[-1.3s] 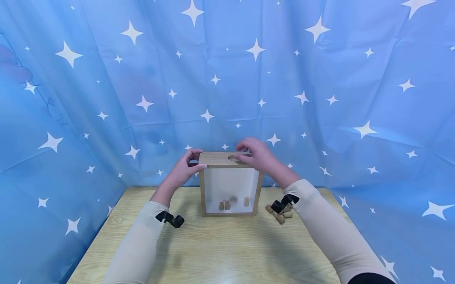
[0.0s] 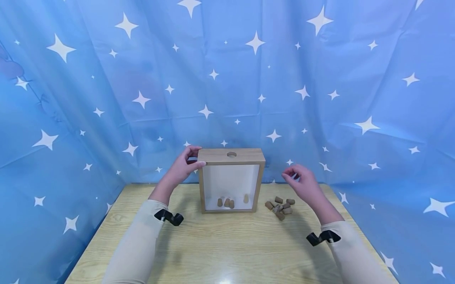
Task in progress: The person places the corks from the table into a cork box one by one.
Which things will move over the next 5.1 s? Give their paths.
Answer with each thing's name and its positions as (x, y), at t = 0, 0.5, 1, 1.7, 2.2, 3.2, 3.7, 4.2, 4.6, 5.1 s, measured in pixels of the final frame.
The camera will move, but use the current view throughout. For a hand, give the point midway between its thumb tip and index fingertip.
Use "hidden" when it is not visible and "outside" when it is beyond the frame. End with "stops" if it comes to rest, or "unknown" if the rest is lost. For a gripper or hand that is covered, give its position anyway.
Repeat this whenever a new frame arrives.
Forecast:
pale cork: (287, 211) (287, 211) (287, 211) (287, 211) (287, 210) (288, 201) (285, 179) (277, 159) (263, 151) (247, 149)
right hand: (288, 175) (293, 191) (295, 205) (294, 212) (294, 211) (295, 203) (291, 181) (284, 161) (271, 152) (255, 149)

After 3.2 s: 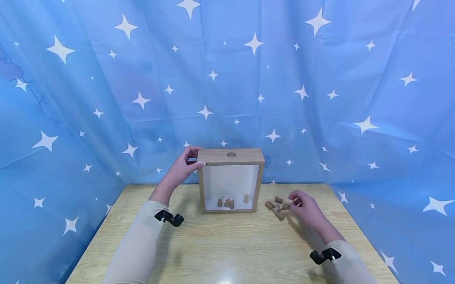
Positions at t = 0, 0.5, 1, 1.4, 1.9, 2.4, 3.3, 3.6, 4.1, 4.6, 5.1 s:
pale cork: (288, 201) (285, 179) (276, 159) (262, 151) (246, 149) (235, 152) (237, 198) stops
right hand: (295, 203) (291, 181) (284, 161) (271, 152) (254, 149) (242, 150) (248, 152) (268, 159) (287, 181) (286, 206) (284, 215)

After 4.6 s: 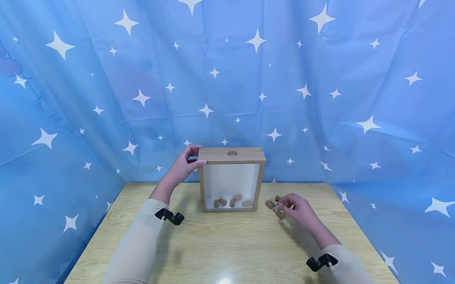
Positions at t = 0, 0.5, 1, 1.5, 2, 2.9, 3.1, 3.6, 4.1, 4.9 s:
brown cork: (281, 215) (281, 215) (281, 215) (282, 216) (281, 208) (273, 173) (271, 167) (263, 156) (254, 148) (233, 151)
right hand: (286, 205) (285, 214) (286, 214) (288, 218) (287, 210) (279, 175) (278, 169) (269, 155) (260, 147) (239, 149)

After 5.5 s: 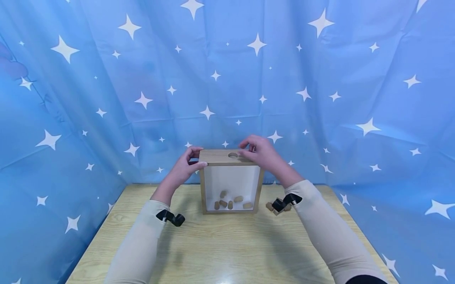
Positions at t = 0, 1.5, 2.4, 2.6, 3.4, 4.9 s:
right hand: (245, 151) (294, 180) (295, 201) (294, 204) stops

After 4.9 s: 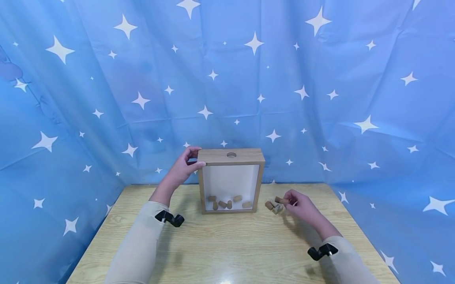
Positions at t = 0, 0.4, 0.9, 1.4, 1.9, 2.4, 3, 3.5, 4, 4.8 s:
brown cork: (284, 201) (280, 193) (277, 184) (277, 177) (276, 168) (271, 162) (260, 154) (245, 148) (235, 150) (232, 155)
right hand: (291, 204) (286, 195) (283, 186) (282, 179) (282, 170) (278, 162) (267, 153) (252, 147) (241, 148) (237, 151)

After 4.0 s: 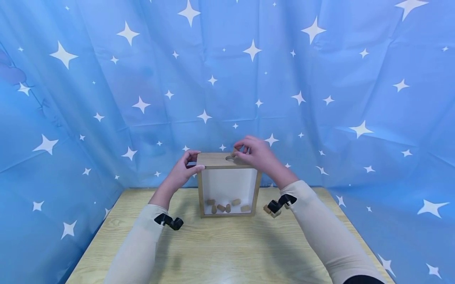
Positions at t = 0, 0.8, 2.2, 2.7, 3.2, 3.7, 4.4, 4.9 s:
brown cork: (234, 153) (230, 158) (234, 206) stops
right hand: (240, 151) (236, 154) (279, 174) (286, 191) (286, 208) (282, 214) (280, 214) (279, 216)

